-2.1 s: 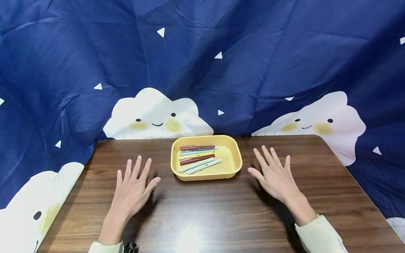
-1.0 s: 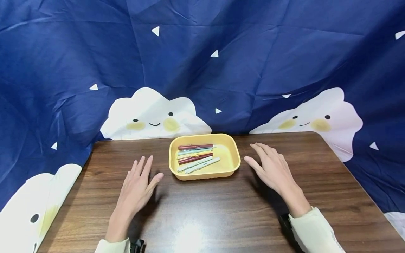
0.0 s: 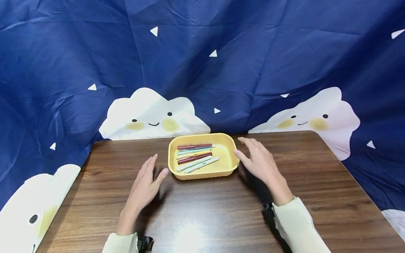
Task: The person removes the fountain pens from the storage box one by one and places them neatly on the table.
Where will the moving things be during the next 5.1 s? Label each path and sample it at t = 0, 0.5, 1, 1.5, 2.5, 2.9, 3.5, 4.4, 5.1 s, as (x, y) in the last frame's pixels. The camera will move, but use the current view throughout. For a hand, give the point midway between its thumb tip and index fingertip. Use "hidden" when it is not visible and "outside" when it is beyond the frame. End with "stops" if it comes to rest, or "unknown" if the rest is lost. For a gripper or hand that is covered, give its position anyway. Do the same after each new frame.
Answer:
left hand: (167, 161) (171, 161) (174, 162) (176, 163) stops
right hand: (242, 144) (237, 140) (229, 137) (222, 137) (214, 142) (213, 143) (212, 147) (211, 148) (212, 143)

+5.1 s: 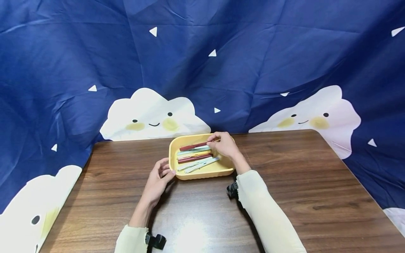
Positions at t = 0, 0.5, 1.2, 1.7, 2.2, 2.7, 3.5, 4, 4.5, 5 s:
dark red fountain pen: (197, 145) (199, 143) (205, 141) (210, 138) (214, 136) (222, 137) (234, 139) (244, 139) (251, 139) (257, 143)
right hand: (212, 143) (214, 141) (222, 138) (229, 136) (235, 134) (243, 134) (254, 134) (263, 135) (271, 135) (277, 139)

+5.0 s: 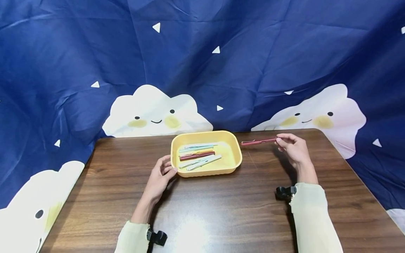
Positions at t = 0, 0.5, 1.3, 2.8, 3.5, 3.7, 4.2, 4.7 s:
dark red fountain pen: (260, 142) (263, 146) (262, 148) (266, 150) stops
right hand: (280, 138) (282, 142) (281, 146) (271, 140) (258, 134) (254, 134) (244, 138) (235, 141)

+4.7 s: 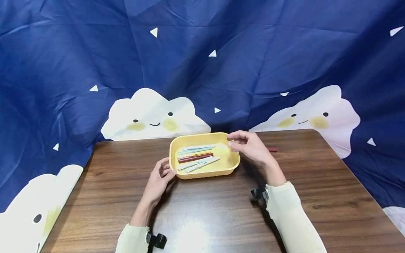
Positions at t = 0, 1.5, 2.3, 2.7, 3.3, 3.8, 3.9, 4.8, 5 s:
right hand: (232, 142) (214, 156) (214, 156) (214, 156) (215, 163) (213, 161) (213, 161) (213, 158) (213, 157)

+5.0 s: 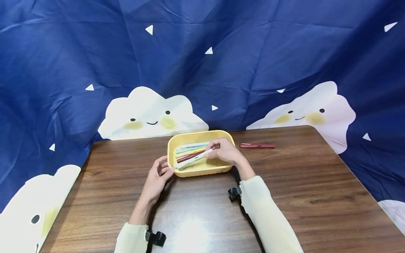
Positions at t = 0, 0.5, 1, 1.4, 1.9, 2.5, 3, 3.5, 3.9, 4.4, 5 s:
white fountain pen: (196, 158) (198, 157) (202, 153) (208, 149) (213, 147) (219, 146) (224, 146) (232, 145) (237, 144) (242, 145) (252, 144)
right hand: (211, 154) (214, 152) (218, 149) (225, 146) (231, 144) (237, 144) (240, 144) (249, 143) (254, 143) (259, 145) (270, 145)

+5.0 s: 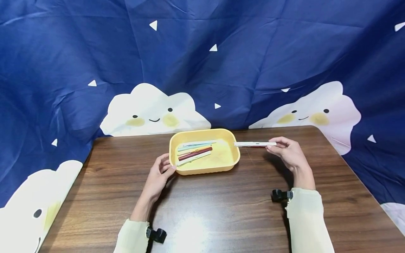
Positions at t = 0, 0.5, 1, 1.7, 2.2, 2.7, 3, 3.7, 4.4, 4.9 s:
right hand: (273, 145) (278, 146) (277, 148) (277, 147) (278, 146) (276, 142) (271, 140) (257, 134) (243, 137) (235, 137)

